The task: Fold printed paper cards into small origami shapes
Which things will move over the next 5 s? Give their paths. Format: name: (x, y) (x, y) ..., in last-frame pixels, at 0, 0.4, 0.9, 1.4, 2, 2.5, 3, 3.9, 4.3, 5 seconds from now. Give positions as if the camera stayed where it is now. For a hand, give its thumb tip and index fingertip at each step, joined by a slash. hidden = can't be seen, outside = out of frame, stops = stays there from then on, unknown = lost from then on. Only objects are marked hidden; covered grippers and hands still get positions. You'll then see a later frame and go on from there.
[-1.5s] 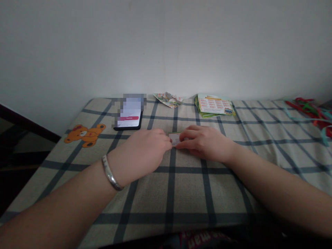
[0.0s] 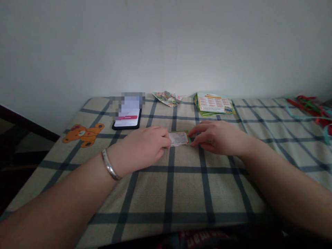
folded green and white printed paper card: (177, 139) (177, 139) (177, 140) (179, 134) stops
left hand: (163, 146)/(167, 150) (163, 146)/(166, 151) (169, 140)/(173, 134) (171, 138)/(178, 127) (170, 138)/(176, 133) (173, 140)/(178, 137) (174, 143)/(175, 143) (175, 148)/(176, 149) (175, 149)/(177, 149) (177, 149)/(180, 148)
right hand: (201, 144)/(192, 148) (197, 139)/(192, 143) (184, 146)/(181, 132) (189, 135)/(188, 134) (192, 136)/(187, 137) (185, 150)/(179, 147) (195, 149)/(187, 151) (189, 138)/(187, 139) (187, 136)/(186, 138) (186, 135)/(187, 136)

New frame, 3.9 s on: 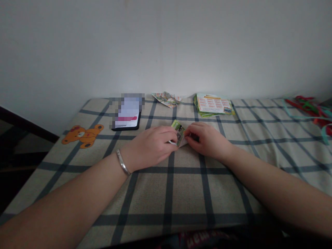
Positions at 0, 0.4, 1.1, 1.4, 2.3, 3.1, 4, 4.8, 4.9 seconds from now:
right hand: (188, 138)/(187, 140) (187, 137)/(186, 139) (186, 136)/(186, 137) (187, 142)/(187, 141) (186, 139)/(182, 138) (186, 139)/(182, 139) (187, 147)/(183, 146) (193, 141)/(189, 142) (193, 141)/(190, 142)

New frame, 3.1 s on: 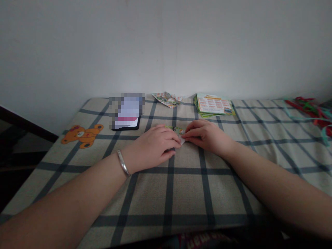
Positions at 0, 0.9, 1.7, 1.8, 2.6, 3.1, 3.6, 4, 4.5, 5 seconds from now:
left hand: (174, 152)/(182, 149) (175, 154)/(178, 148) (176, 152)/(178, 150) (176, 152)/(179, 150) (175, 152)/(180, 151) (171, 152)/(179, 151) (168, 151)/(178, 151) (170, 148)/(178, 150) (177, 149)/(176, 146) (176, 142)/(175, 144)
right hand: (186, 140)/(182, 140) (187, 148)/(183, 147) (193, 141)/(190, 143) (193, 141)/(190, 142) (200, 135)/(198, 138) (200, 136)/(198, 139) (199, 135)/(198, 137) (194, 136)/(190, 135) (191, 139)/(189, 137) (186, 145)/(185, 139)

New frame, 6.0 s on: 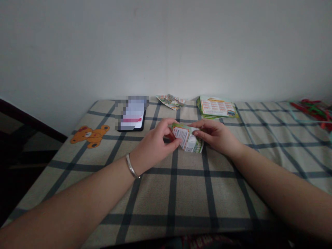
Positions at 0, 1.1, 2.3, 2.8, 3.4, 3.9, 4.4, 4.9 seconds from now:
left hand: (179, 141)/(178, 125) (173, 137)/(174, 131) (178, 149)/(180, 140) (179, 149)/(185, 151) (177, 151)/(186, 153) (179, 151)/(186, 149) stops
right hand: (192, 133)/(188, 129) (193, 140)/(192, 136) (194, 145)/(189, 146) (197, 147)/(195, 148) (190, 140)/(193, 140) (188, 139)/(191, 140) (190, 139)/(192, 138) (194, 143)/(191, 143)

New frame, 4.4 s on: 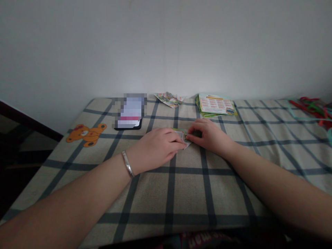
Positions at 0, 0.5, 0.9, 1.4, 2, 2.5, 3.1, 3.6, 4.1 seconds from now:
left hand: (177, 150)/(186, 148) (176, 151)/(184, 147) (176, 148)/(183, 145) (176, 150)/(183, 146) (177, 151)/(184, 146) (178, 154)/(183, 147) (177, 154)/(178, 151) stops
right hand: (188, 137)/(190, 136) (192, 141)/(189, 141) (189, 140)/(185, 139) (189, 139)/(186, 138) (189, 139)/(187, 139) (189, 146)/(187, 147) (189, 149)/(187, 150) (188, 148)/(190, 148) (193, 144)/(195, 144)

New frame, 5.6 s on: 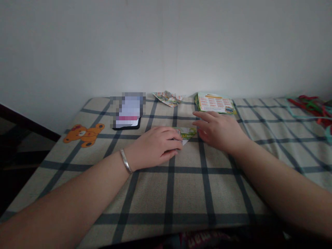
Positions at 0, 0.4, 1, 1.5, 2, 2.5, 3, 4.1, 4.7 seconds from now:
folded green and white printed paper card: (185, 135) (184, 136) (184, 137) (183, 139) (183, 138) (185, 139) (181, 137) (178, 140) (179, 138)
left hand: (177, 153)/(182, 151) (176, 149)/(181, 149) (176, 148)/(181, 144) (177, 150)/(181, 146) (177, 151)/(179, 144) (176, 147)/(177, 145) (168, 139)/(174, 138) (169, 137)/(177, 138) (172, 140)/(174, 138)
right hand: (200, 130)/(195, 127) (195, 136)/(184, 122) (193, 137)/(186, 133) (189, 140)/(186, 136) (186, 141)/(190, 144) (193, 137)/(185, 135) (190, 139)/(183, 137) (185, 147)/(184, 147) (184, 147)/(184, 147)

